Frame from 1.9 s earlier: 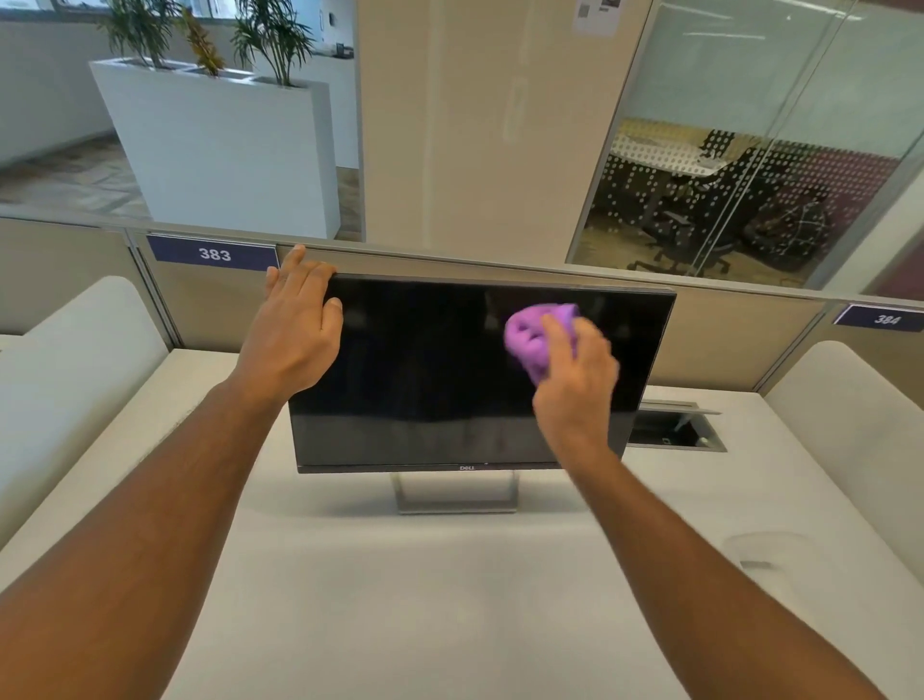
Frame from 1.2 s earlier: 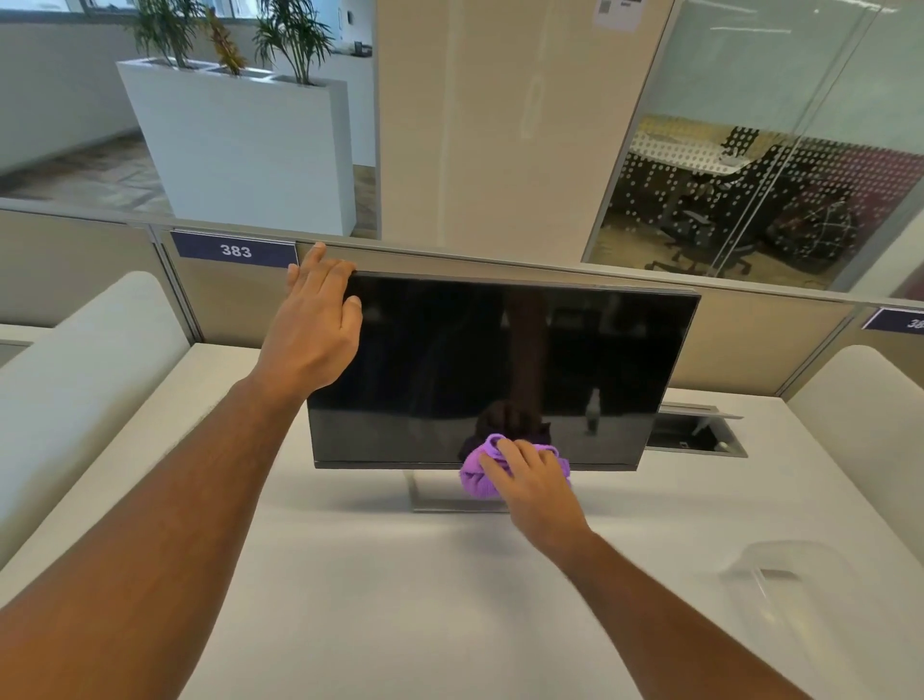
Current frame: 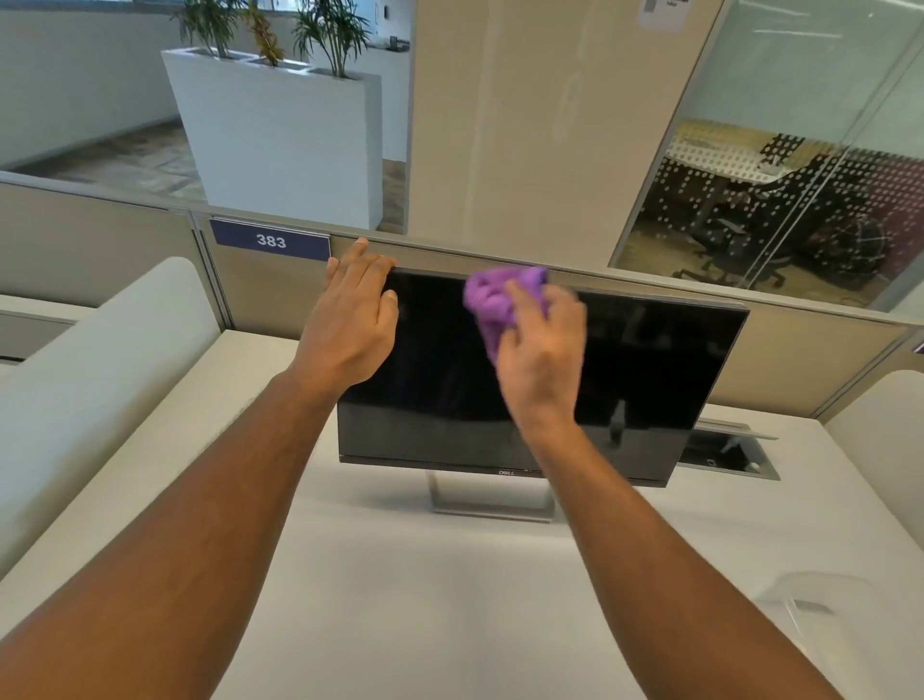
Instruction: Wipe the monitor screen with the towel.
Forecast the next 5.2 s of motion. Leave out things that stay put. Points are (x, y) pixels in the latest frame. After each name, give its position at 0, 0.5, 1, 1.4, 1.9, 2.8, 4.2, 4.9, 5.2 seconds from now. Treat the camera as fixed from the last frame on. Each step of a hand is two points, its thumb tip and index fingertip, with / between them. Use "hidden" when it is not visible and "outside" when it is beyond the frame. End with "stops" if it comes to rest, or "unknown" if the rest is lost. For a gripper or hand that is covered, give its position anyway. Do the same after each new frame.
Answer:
purple towel: (502, 299) (433, 459) (502, 248) (388, 467) (425, 285) (550, 482) (631, 489) (656, 500) (685, 443)
left hand: (388, 287)/(393, 260) (387, 287)/(391, 261) (382, 277)/(391, 261) (377, 272)/(388, 263) (372, 252)/(390, 276) (380, 269)/(391, 269) (387, 276)/(395, 262) stops
right hand: (501, 313)/(505, 291) (447, 490)/(418, 460) (480, 272)/(511, 230) (415, 499)/(379, 481) (405, 314)/(428, 274) (551, 510)/(544, 479) (620, 509)/(630, 487) (660, 511)/(671, 492) (693, 447)/(701, 427)

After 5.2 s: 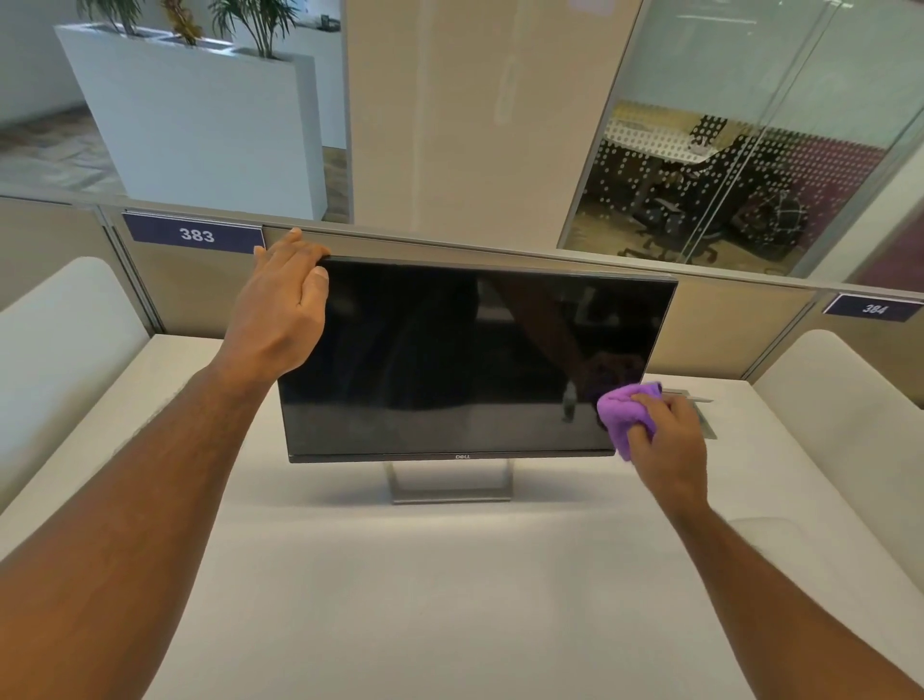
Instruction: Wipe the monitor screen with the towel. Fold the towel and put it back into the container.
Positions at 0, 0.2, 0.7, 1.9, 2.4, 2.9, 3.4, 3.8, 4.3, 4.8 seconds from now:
purple towel: (628, 413) (657, 332) (548, 280) (438, 568) (479, 601) (543, 626) (660, 592) (783, 569) (798, 578) (772, 579)
left hand: (317, 266)/(325, 249) (315, 266)/(326, 250) (314, 266)/(323, 252) (363, 396)/(358, 335) (474, 618)/(470, 575) (504, 595)/(488, 584) (597, 557)/(572, 526) (723, 546)/(729, 536) (781, 575)/(768, 560) (771, 579)/(745, 560)
right hand: (635, 416)/(642, 396) (666, 335)/(673, 315) (530, 301)/(559, 265) (451, 569)/(455, 552) (503, 542)/(497, 534) (608, 554)/(607, 531) (723, 567)/(709, 553) (836, 570)/(821, 537) (813, 561)/(808, 563) (779, 574)/(775, 565)

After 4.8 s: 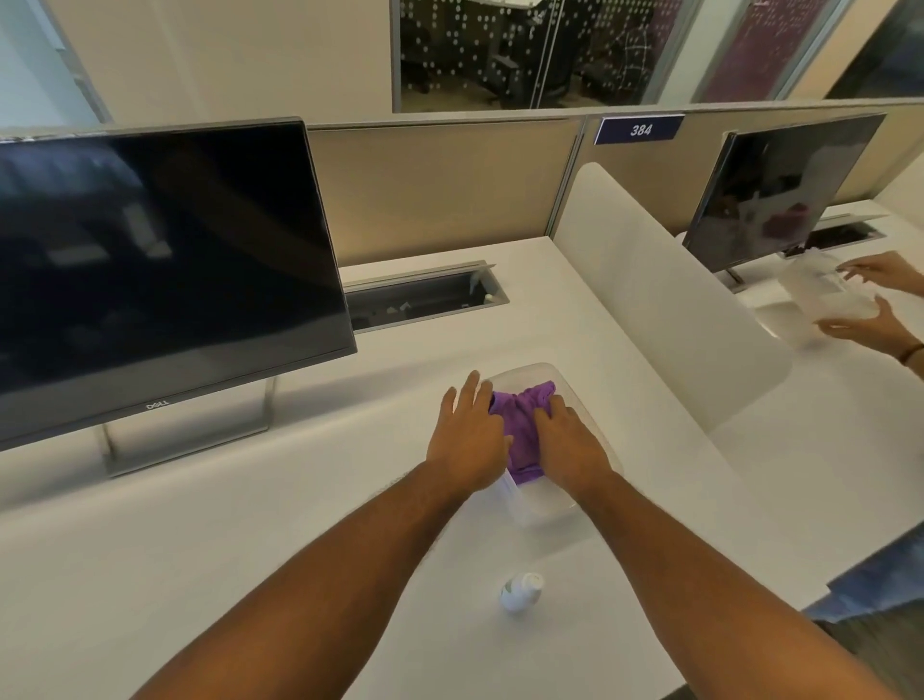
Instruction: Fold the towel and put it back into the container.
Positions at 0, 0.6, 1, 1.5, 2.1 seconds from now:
small white spray bottle: (520, 593) (520, 593) (520, 593) (585, 544) (557, 487)
left hand: (513, 428)/(501, 416) (513, 487)/(526, 450) (512, 526)/(539, 484) (500, 539)/(538, 494) (497, 550)/(537, 499)
right hand: (532, 418)/(536, 411) (550, 458)/(547, 445) (522, 566)/(535, 525) (578, 557)/(597, 518) (553, 487)/(570, 471)

